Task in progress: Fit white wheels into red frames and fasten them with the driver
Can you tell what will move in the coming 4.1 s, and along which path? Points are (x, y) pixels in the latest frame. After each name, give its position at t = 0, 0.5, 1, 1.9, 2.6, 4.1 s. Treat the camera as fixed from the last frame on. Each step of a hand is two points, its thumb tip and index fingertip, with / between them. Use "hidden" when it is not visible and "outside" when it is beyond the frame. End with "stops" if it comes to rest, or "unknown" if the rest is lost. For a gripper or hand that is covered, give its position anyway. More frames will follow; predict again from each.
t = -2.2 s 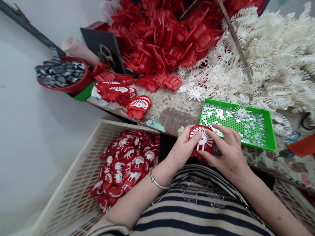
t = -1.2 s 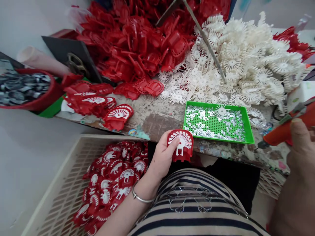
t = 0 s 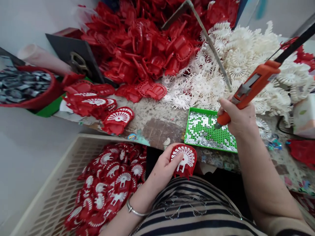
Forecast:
red frame with white wheel: (184, 160) (185, 160) (185, 161) (198, 170) (204, 179) (197, 179)
orange electric driver: (250, 89) (246, 88) (250, 90) (267, 108) (279, 142) (257, 163)
left hand: (186, 152)/(185, 147) (185, 152)/(186, 148) (184, 154)/(185, 149) (198, 166)/(202, 158) (202, 177)/(210, 168) (199, 168)/(198, 164)
right hand: (219, 99)/(228, 103) (214, 98)/(223, 103) (218, 97)/(226, 104) (237, 103)/(249, 109) (232, 145)/(250, 153) (220, 192)/(244, 183)

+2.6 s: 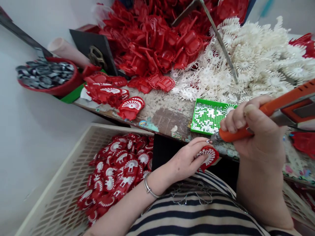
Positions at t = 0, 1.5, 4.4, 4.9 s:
orange electric driver: (277, 111) (261, 127) hidden hidden
red plastic frame: (130, 108) (130, 108) (133, 107) (159, 113)
left hand: (207, 155)/(214, 148) (205, 145)/(203, 144) (131, 109)/(126, 103) (155, 112)/(153, 106)
right hand: (237, 107)/(251, 117) (226, 129)/(245, 133) unknown

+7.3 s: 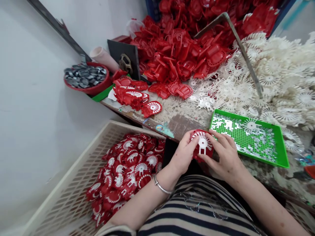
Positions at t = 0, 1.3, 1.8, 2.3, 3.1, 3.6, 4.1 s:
orange electric driver: (310, 172) (310, 172) outside outside (294, 108) (289, 108) (290, 107)
red plastic frame: (202, 145) (205, 150) (213, 156) (212, 159) (206, 158) (207, 157) (211, 159)
white spoked wheel: (203, 141) (205, 146) (213, 152) (213, 156) (207, 155) (208, 154) (211, 157)
left hand: (201, 135)/(201, 132) (205, 142)/(202, 137) (213, 148)/(211, 142) (214, 152)/(211, 145) (208, 150)/(205, 145) (208, 149)/(206, 144) (212, 152)/(210, 147)

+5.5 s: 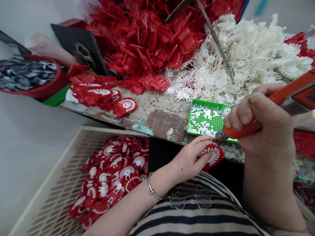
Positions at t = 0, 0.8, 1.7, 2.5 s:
orange electric driver: (278, 104) (277, 108) (278, 120) (260, 128)
white spoked wheel: (212, 155) (212, 158) (208, 156) (206, 151)
left hand: (211, 154)/(218, 146) (212, 156)/(219, 148) (209, 153)/(213, 145) (208, 145)/(208, 143)
right hand: (244, 96)/(260, 104) (245, 97)/(259, 105) (250, 105)/(269, 110) (236, 115)/(252, 118)

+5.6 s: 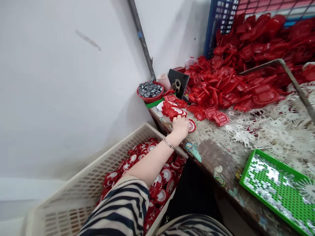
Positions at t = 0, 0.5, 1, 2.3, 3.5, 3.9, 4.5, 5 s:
red plastic frame: (190, 125) (198, 134) (224, 164) (215, 157) hidden (241, 179) (250, 189) (250, 191)
white spoked wheel: hidden hidden hidden (242, 129) (253, 170) (239, 174) (241, 180) (240, 183)
left hand: (189, 127)/(189, 122) (199, 133)/(195, 128) (226, 162)/(219, 154) (214, 153)/(212, 152) unknown

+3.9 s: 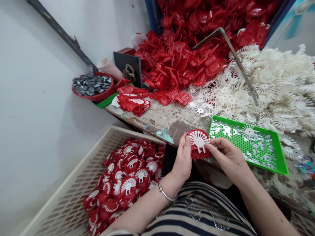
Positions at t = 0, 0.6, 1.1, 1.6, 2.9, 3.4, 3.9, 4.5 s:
red plastic frame: (198, 144) (202, 150) (202, 151) (202, 152) (211, 160) (214, 162) (217, 165) (217, 169)
white spoked wheel: (199, 141) (202, 145) (202, 147) (202, 149) (211, 156) (214, 158) (217, 162) (217, 166)
left hand: (188, 136)/(191, 133) (197, 139)/(199, 136) (200, 143)/(201, 139) (201, 143)/(200, 140) (214, 152)/(210, 147) (217, 154)/(212, 149) (220, 157)/(216, 152) (222, 162)/(217, 157)
right hand: (206, 143)/(207, 145) (202, 152)/(206, 138) (199, 157)/(205, 141) (200, 158)/(206, 141) unknown

